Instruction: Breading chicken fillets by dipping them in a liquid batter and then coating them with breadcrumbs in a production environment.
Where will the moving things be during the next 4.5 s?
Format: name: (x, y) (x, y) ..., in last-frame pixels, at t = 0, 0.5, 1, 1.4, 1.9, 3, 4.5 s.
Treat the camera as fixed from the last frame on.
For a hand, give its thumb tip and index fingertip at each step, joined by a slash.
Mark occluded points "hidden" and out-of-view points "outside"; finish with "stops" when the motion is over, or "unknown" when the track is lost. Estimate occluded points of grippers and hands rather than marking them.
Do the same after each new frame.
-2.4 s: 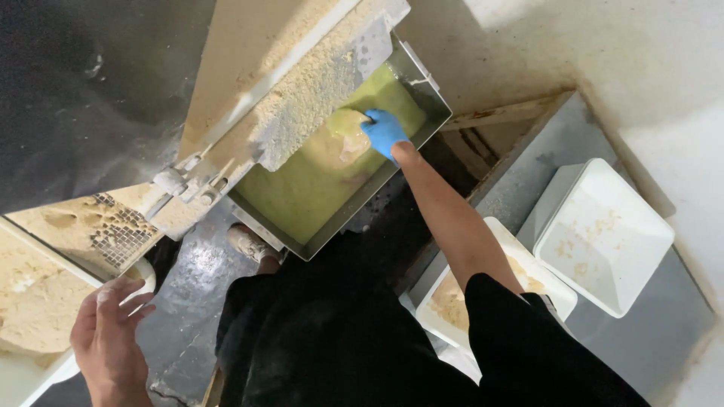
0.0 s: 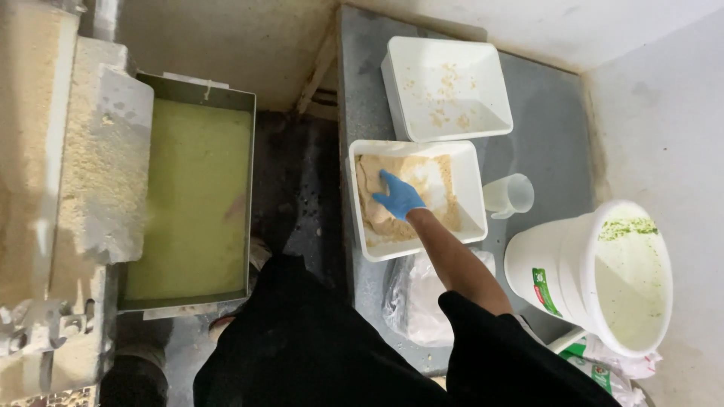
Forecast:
rounded crumb-coated chicken fillet: (377, 187) (386, 185) (408, 121) (233, 158) (216, 225) (207, 187) hidden
right hand: (373, 198)/(383, 173) (408, 188)/(409, 183) (418, 111)/(423, 108) (234, 131)/(233, 130) (210, 187)/(207, 182) (204, 167)/(200, 171) (241, 170)/(230, 168)

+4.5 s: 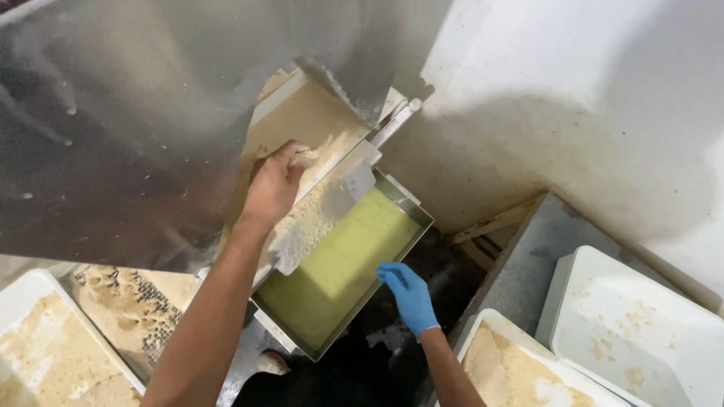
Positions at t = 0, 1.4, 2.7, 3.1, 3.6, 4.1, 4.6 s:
rounded crumb-coated chicken fillet: hidden hidden (57, 299) (234, 330) (286, 159) hidden hidden
broad crumb-coated chicken fillet: hidden (474, 348) (483, 368) (479, 378) (476, 387) (483, 386) (518, 369)
right hand: (385, 274)/(378, 266) (452, 362)/(484, 345) (483, 336)/(491, 344) (484, 335)/(488, 345) (479, 334)/(485, 344) (486, 338)/(490, 344) (531, 369)/(535, 368)

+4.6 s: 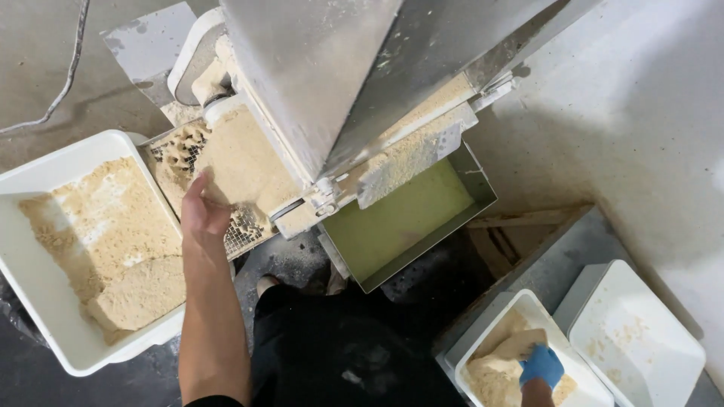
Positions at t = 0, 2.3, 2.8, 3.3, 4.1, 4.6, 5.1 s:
broad crumb-coated chicken fillet: (516, 348) (544, 350) (487, 352) (495, 348) (480, 367) (527, 364) (574, 246)
flat breaded chicken fillet: (235, 158) hidden hidden (167, 222) (69, 267) (143, 277) (154, 276)
right hand: (529, 350)/(531, 351) (587, 385)/(589, 375) (473, 372)/(472, 359) (464, 358)/(470, 343) (474, 378)/(466, 357) (579, 372)/(574, 358) (593, 262)/(608, 253)

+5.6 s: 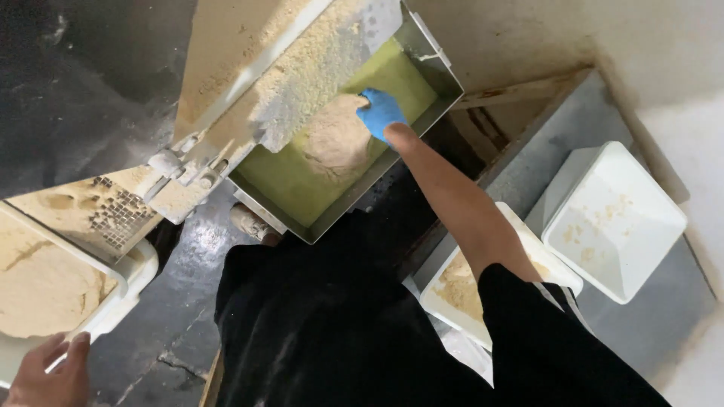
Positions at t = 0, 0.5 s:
left hand: (81, 330)/(59, 338) (105, 332)/(87, 334)

